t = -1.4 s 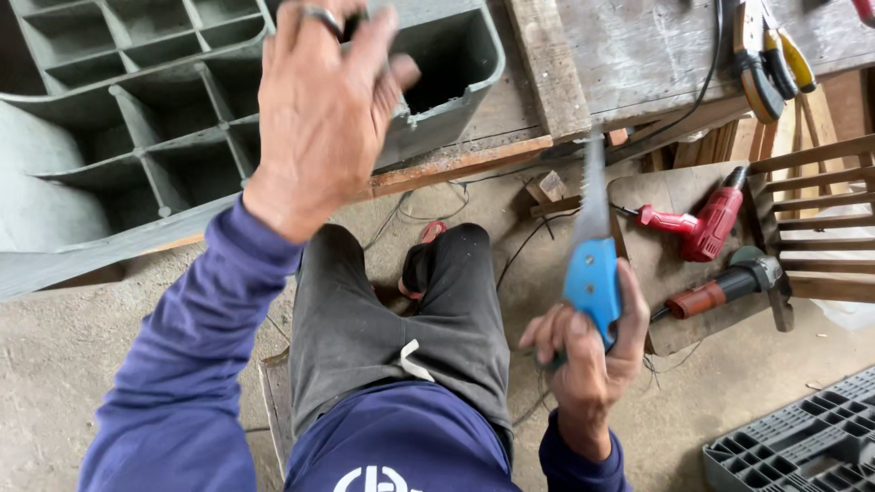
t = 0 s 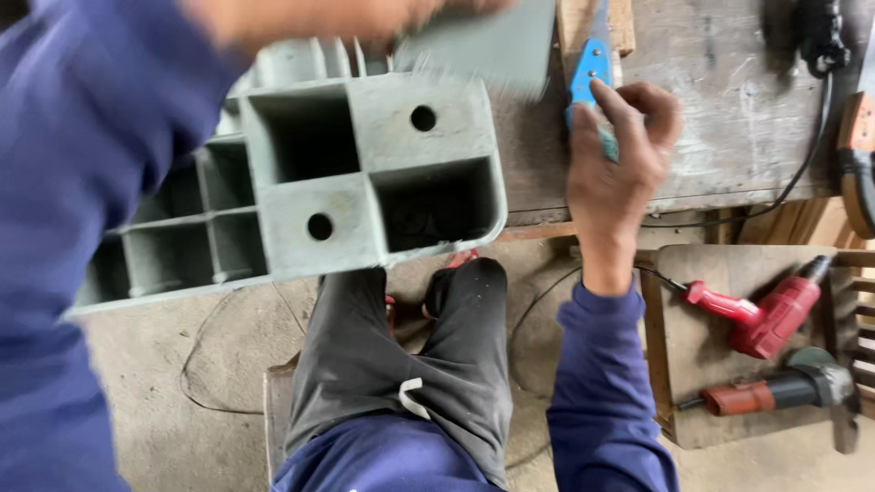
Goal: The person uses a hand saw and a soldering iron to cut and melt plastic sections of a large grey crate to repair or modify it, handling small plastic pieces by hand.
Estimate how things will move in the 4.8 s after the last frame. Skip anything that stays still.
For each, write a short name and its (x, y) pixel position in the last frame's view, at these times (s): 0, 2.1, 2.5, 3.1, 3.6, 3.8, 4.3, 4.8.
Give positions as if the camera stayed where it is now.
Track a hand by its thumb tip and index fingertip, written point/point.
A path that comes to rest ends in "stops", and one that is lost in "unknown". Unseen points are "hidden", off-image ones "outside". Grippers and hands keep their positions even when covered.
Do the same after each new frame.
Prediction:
blue-handled hand saw: (592, 71) (578, 88) stops
small flat grey plastic piece: (485, 41) (455, 204) (454, 212) (422, 246) (428, 271) (432, 276) stops
left hand: (483, 38)/(500, 16) (451, 185)/(447, 163) (433, 188)/(446, 165) (413, 301)/(432, 268) (412, 299)/(422, 275) (420, 276)/(442, 263) (419, 272)/(445, 265) (433, 263)/(447, 271)
right hand: (574, 123)/(595, 88) (470, 204)/(483, 194) (514, 200)/(500, 176) (474, 261)/(445, 249) (461, 267)/(460, 270) (464, 271)/(460, 262) (461, 271)/(453, 260) (563, 217)/(558, 217)

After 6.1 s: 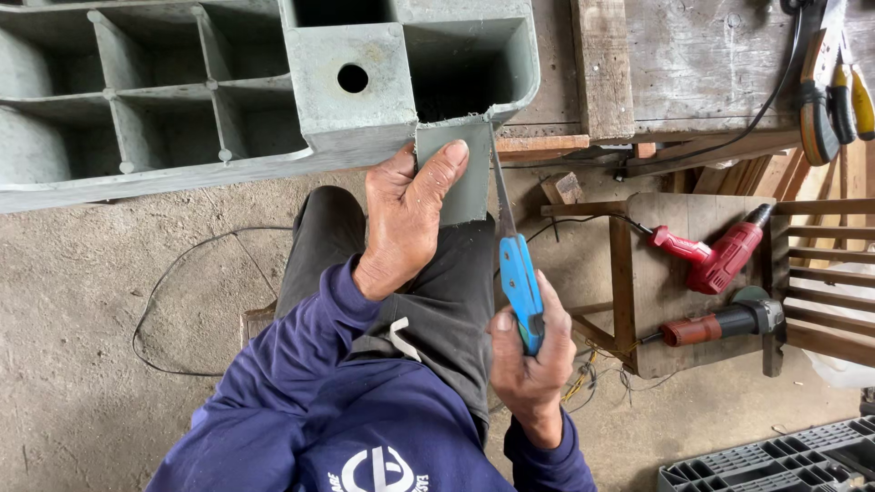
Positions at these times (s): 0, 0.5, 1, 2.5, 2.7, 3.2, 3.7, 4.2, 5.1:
blue-handled hand saw: (515, 262) (506, 260) (505, 260) (707, 118) (607, 6) outside outside outside outside
small flat grey plastic piece: (455, 171) (460, 173) (458, 174) outside outside outside outside outside outside
left hand: (456, 154)/(468, 151) (457, 159)/(471, 152) (458, 159)/(472, 156) outside outside outside outside outside outside
right hand: (509, 313)/(541, 275) (497, 311)/(535, 279) (495, 308)/(527, 279) (662, 220)/(747, 154) (597, 142)/(644, 61) outside outside outside outside

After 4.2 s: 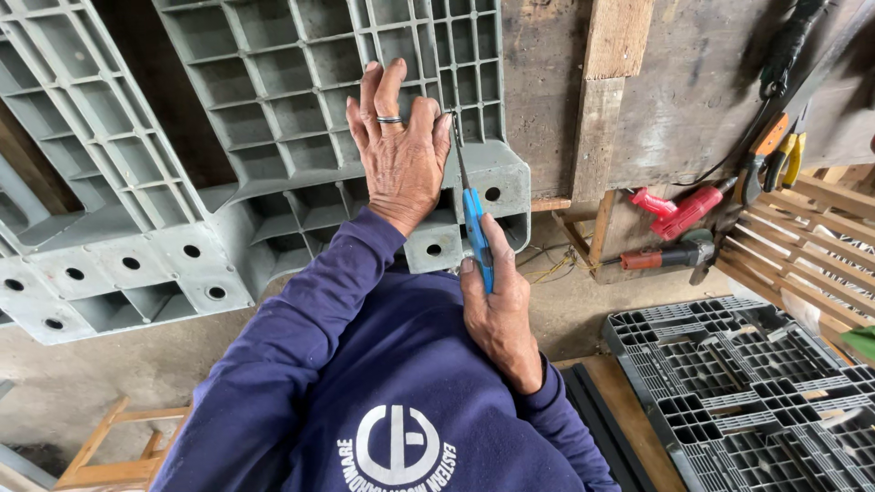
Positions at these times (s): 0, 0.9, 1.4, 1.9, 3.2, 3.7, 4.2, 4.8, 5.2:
blue-handled hand saw: (473, 213) (474, 205) (473, 206) (462, 157) (468, 158) (485, 216) (471, 164) (483, 208) (477, 176)
left hand: (449, 118)/(431, 120) (447, 117)/(414, 56) (447, 117)/(416, 55) (442, 119)/(414, 59) (449, 114)/(419, 54) stops
right hand: (469, 261)/(491, 215) (471, 254)/(492, 206) (471, 252)/(491, 201) (463, 205)/(477, 158) (466, 206)/(482, 155) (485, 263)/(501, 206) (471, 210)/(486, 154) (485, 255)/(498, 196) (481, 223)/(491, 171)

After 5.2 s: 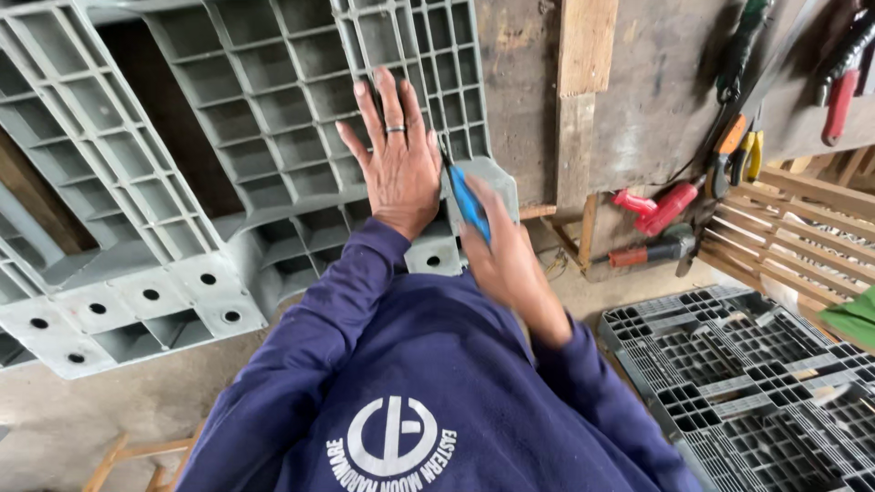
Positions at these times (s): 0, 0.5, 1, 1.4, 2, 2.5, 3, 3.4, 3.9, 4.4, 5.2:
blue-handled hand saw: (461, 189) (468, 210) (460, 198) (457, 191) (470, 232) (456, 173) (462, 207) (505, 227) (538, 206) (587, 260) (591, 263)
small flat grey plastic piece: hidden hidden hidden hidden hidden hidden (441, 155) (409, 179) (397, 216) (510, 239) (503, 239)
left hand: (433, 136)/(400, 84) (434, 136)/(404, 82) (431, 134)/(400, 80) (432, 132)/(402, 80) (434, 139)/(404, 85) (435, 133)/(405, 79) (439, 133)/(402, 77) (415, 217)/(362, 135) (399, 228)/(391, 195) (507, 249)/(504, 240) (506, 246)/(502, 238)
right hand: (467, 231)/(473, 183) (473, 252)/(480, 196) (466, 244)/(473, 192) (463, 233)/(470, 182) (473, 275)/(479, 215) (454, 212)/(466, 161) (460, 244)/(471, 191) (496, 267)/(519, 221) (521, 246)/(553, 202) (559, 281)/(603, 264) (566, 288)/(607, 265)

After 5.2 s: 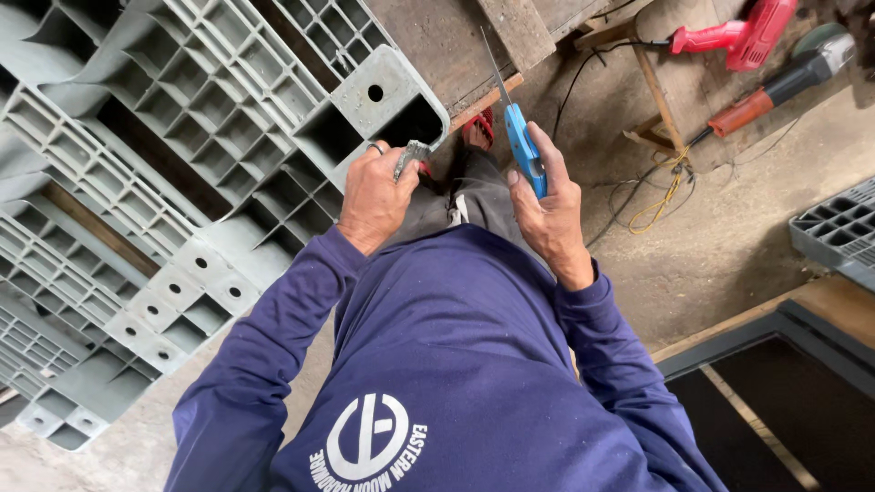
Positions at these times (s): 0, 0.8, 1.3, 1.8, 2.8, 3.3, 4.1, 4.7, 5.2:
blue-handled hand saw: (518, 134) (510, 186) (494, 198) (492, 202) (494, 196) (515, 188) (492, 97) (469, 110) (459, 108)
small flat grey plastic piece: (409, 157) (425, 150) (438, 136) (438, 137) (450, 133) (439, 127) (434, 161) (428, 152) (431, 138)
left hand: (418, 163)/(414, 159) (435, 157)/(434, 146) (445, 141)/(444, 132) (444, 144)/(444, 130) (451, 142)/(447, 135) (444, 136)/(440, 130) (432, 179)/(425, 170) (441, 181)/(436, 169) (432, 163)/(418, 153)
right hand: (513, 174)/(536, 125) (513, 218)/(523, 181) (507, 223)/(505, 189) (506, 227)/(503, 193) (504, 221)/(504, 189) (522, 211)/(527, 181) (473, 152)/(477, 141) (449, 154)/(455, 143) (448, 156)/(451, 140)

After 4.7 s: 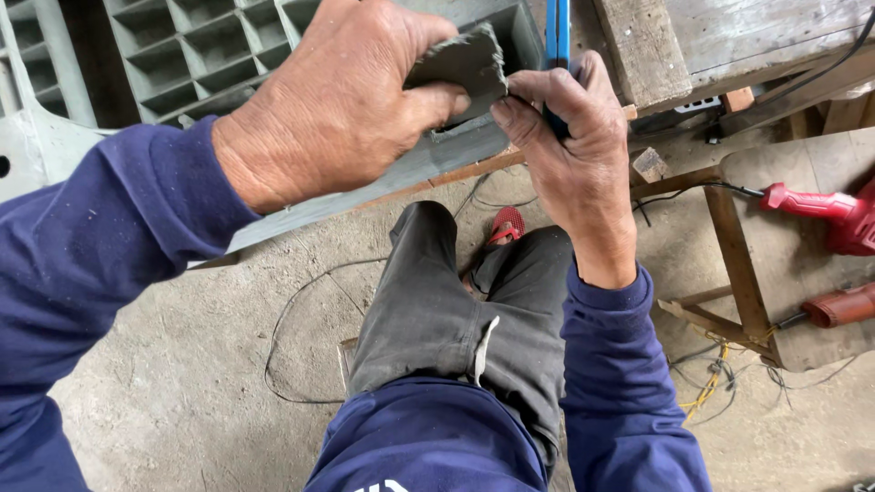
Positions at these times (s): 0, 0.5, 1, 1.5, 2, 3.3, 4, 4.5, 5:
blue-handled hand saw: (558, 30) (543, 21) (546, 12) (548, 20) (544, 13) (552, 34) (575, 121) (690, 2) outside
small flat grey plastic piece: (462, 71) (475, 61) (466, 62) (483, 92) (487, 77) (490, 72) (476, 63) (441, 83) (441, 83)
left hand: (469, 102)/(466, 82) (461, 90)/(443, 63) (473, 85)/(441, 87) (489, 119)/(451, 96) (480, 102)/(441, 86) (486, 106)/(456, 83) (493, 93)/(482, 32) (498, 170)/(485, 105) (689, 96)/(707, 53)
right hand: (492, 107)/(508, 91) (489, 111)/(504, 85) (480, 105)/(499, 79) (485, 114)/(504, 91) (483, 110)/(508, 88) (506, 109)/(535, 56) (546, 186)/(591, 134) (634, 74)/(712, 11) outside

